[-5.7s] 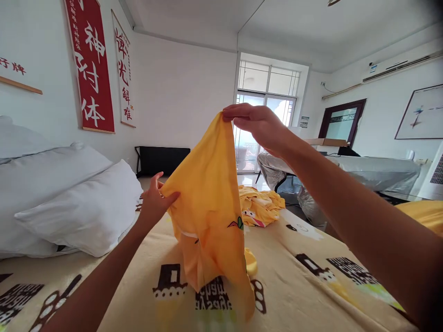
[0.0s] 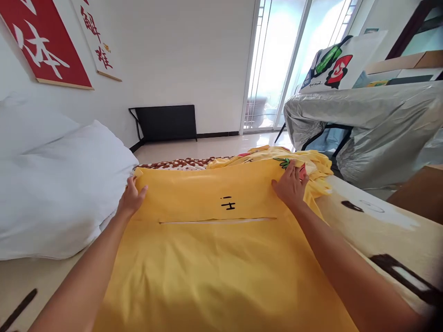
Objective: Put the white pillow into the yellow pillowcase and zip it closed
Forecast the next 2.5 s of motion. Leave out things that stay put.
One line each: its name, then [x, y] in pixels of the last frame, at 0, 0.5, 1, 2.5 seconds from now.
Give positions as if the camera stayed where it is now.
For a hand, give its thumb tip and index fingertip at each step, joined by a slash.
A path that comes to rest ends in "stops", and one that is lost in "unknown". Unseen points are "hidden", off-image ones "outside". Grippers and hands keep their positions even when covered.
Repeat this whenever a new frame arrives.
yellow pillowcase with carrot print: [211, 240] [212, 246] [215, 262] outside
left hand: [147, 186]/[136, 176] [140, 216]/[138, 203] [64, 293]/[44, 323] outside/[97, 309]
right hand: [275, 179]/[295, 160] [287, 198]/[293, 185] [370, 266]/[361, 266] outside/[341, 297]

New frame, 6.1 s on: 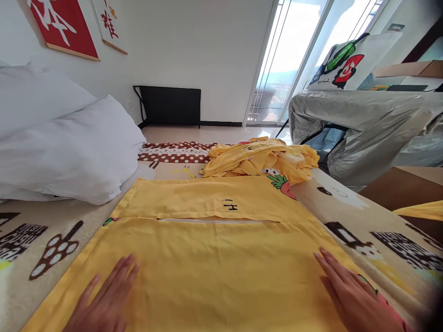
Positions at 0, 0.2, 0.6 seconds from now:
left hand: [135, 303]/[158, 264] [200, 271]/[212, 240] [97, 275]/[112, 246]
right hand: [300, 274]/[292, 247] [228, 256]/[221, 234] [299, 254]/[289, 233]

